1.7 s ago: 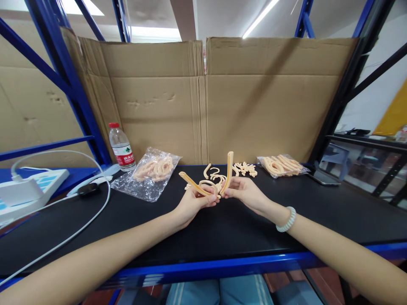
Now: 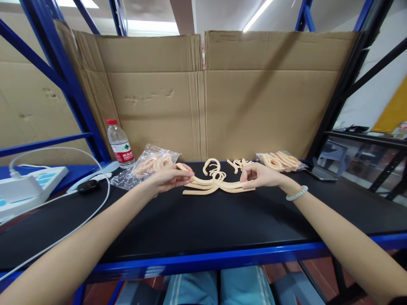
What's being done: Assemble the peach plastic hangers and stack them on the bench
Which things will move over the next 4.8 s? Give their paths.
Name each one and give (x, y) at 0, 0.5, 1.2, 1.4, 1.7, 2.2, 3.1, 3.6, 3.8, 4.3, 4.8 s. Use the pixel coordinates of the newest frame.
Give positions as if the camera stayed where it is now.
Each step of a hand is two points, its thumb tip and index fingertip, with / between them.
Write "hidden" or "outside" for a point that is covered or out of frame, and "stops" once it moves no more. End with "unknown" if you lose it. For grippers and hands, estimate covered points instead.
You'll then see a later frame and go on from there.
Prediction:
peach hanger hook: (214, 168) (214, 168) (214, 168) (214, 168) (214, 168) (214, 168) (215, 149) (222, 166) (219, 168) (222, 167) (224, 167)
peach hanger arm: (205, 168) (205, 168) (205, 168) (205, 168) (205, 168) (205, 168) (202, 164) (207, 173) (210, 177) (205, 172) (197, 172)
left hand: (196, 176)/(192, 174) (198, 196)/(195, 196) (196, 190)/(197, 189) (196, 190)/(197, 189) (196, 187)/(197, 188) (196, 170)/(196, 170) (206, 162)/(204, 159) (216, 179)/(214, 177) (221, 186)/(216, 182) (219, 184)/(215, 179) (209, 178)/(205, 176)
right hand: (243, 189)/(245, 185) (246, 199)/(248, 195) (244, 190)/(245, 187) (243, 189)/(244, 187) (243, 181)/(244, 182) (231, 164)/(229, 165) (215, 145)/(217, 148) (224, 161)/(229, 164) (223, 165)/(227, 166) (217, 180)/(218, 178) (221, 177)/(222, 179)

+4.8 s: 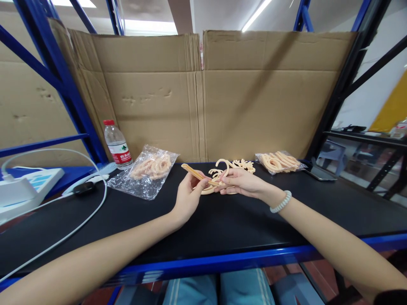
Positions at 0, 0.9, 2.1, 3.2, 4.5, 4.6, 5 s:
peach hanger hook: (223, 168) (220, 169) (210, 169) (205, 169) (207, 179) (204, 178) (203, 170)
peach hanger arm: hidden hidden (232, 165) (216, 165) (222, 170) (220, 170) (221, 165)
left hand: (208, 179)/(204, 177) (210, 180)/(206, 178) (216, 186)/(213, 183) (215, 183)/(211, 182) (217, 191)/(212, 188) (215, 190)/(211, 187) (212, 183)/(208, 182)
right hand: (220, 179)/(221, 180) (217, 182)/(219, 180) (240, 168)/(236, 170) (220, 177)/(221, 173) (216, 190)/(215, 184) (215, 191)/(215, 186) (212, 186)/(216, 182)

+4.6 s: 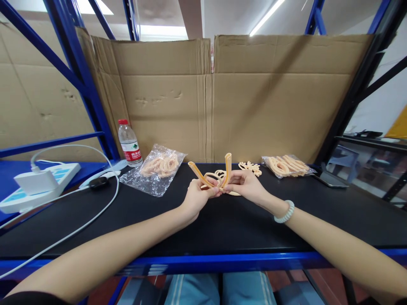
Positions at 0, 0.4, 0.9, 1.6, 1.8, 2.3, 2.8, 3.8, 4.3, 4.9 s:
peach plastic hanger: (229, 192) (229, 192) (229, 192) (229, 192) (228, 194) (220, 189) (219, 178) stops
peach plastic hanger: (226, 187) (226, 187) (226, 187) (226, 187) (226, 189) (219, 183) (219, 174) stops
peach hanger hook: (212, 177) (211, 170) (219, 160) (224, 175) (223, 175) (219, 171) (219, 164) stops
peach hanger arm: (200, 175) (198, 170) (199, 167) (209, 182) (210, 183) (200, 178) hidden hidden hidden hidden
peach hanger arm: (228, 170) (229, 165) (240, 170) (237, 184) (239, 184) hidden hidden (234, 170) stops
left hand: (222, 190)/(218, 187) (219, 183)/(215, 182) (204, 169)/(201, 166) (200, 194)/(197, 192) (203, 188)/(207, 183) (217, 193)/(215, 180) (217, 179)/(216, 171) (216, 178)/(215, 172) (215, 177)/(215, 173) (206, 182)/(209, 179)
right hand: (222, 190)/(222, 186) (219, 186)/(223, 182) (245, 175)/(243, 167) (251, 197)/(249, 196) (248, 192)/(243, 186) (220, 191)/(226, 177) (220, 178)/(226, 168) unknown

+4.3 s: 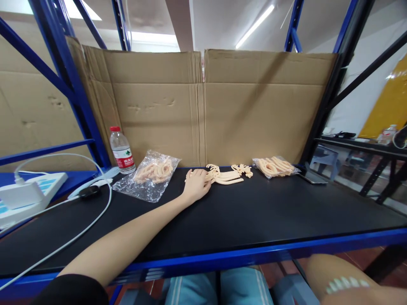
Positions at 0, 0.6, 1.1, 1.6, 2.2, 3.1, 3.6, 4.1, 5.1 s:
small peach hanger extension: hidden hidden hidden hidden (237, 162) (243, 165) (250, 170) (244, 176) (246, 176)
left hand: (209, 181)/(209, 177) (201, 186)/(204, 183) (201, 186)/(204, 182) (200, 185)/(204, 184) (199, 184)/(201, 184) stops

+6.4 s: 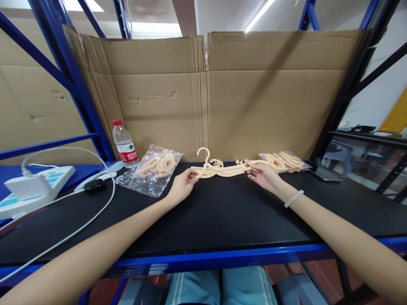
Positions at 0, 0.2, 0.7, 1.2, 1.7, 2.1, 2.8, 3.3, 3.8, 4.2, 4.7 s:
peach plastic hanger: (207, 166) (209, 167) (214, 190) stops
peach plastic hanger: hidden hidden (217, 174) (217, 174) (217, 174) (217, 174) (217, 174) (217, 174) (214, 160) stops
small peach hanger extension: (256, 163) (262, 160) (263, 190) stops
left hand: (197, 179)/(199, 177) (196, 178)/(196, 177) (197, 195)/(196, 196) (188, 193)/(189, 194) (188, 185)/(190, 184) (189, 179)/(192, 177) (193, 178)/(195, 178) (193, 176)/(194, 177) (192, 171)/(192, 172) (195, 174)/(194, 173) (194, 176)/(195, 172)
right hand: (248, 165)/(247, 163) (256, 165)/(256, 162) (263, 189)/(262, 188) (263, 191)/(264, 190) (259, 186)/(265, 187) (256, 175)/(262, 178) (259, 169)/(257, 168) (259, 170)/(256, 171) (257, 170)/(254, 172) (256, 170)/(250, 171) (259, 160)/(255, 162)

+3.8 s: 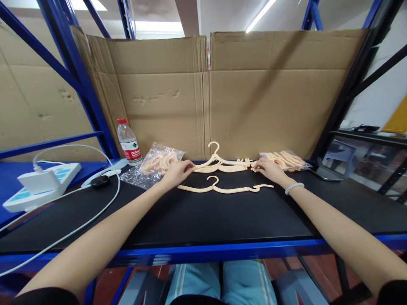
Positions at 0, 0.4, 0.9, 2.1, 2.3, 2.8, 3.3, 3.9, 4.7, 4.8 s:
peach plastic hanger: (215, 158) (218, 157) (217, 158) (212, 166) (213, 167) (218, 168) (217, 168) (215, 161) (214, 186) (214, 188)
small peach hanger extension: hidden (256, 165) (259, 159) (256, 164) (255, 165) (256, 166) (256, 164) (258, 160) (259, 181) (259, 185)
left hand: (194, 169)/(194, 170) (196, 171)/(195, 171) (195, 174)/(197, 170) (190, 178)/(194, 176) (190, 178)/(194, 175) (192, 177)/(196, 175) (191, 176)/(195, 174) (192, 177)/(195, 174) (180, 190)/(182, 189) (180, 193)/(182, 192)
right hand: (258, 169)/(254, 170) (256, 169)/(251, 170) (259, 158)/(255, 160) (248, 173)/(249, 171) (249, 175)/(251, 171) (249, 176)/(251, 173) (249, 175)/(252, 171) (247, 170)/(249, 166) (259, 180)/(257, 177) (259, 184)/(258, 183)

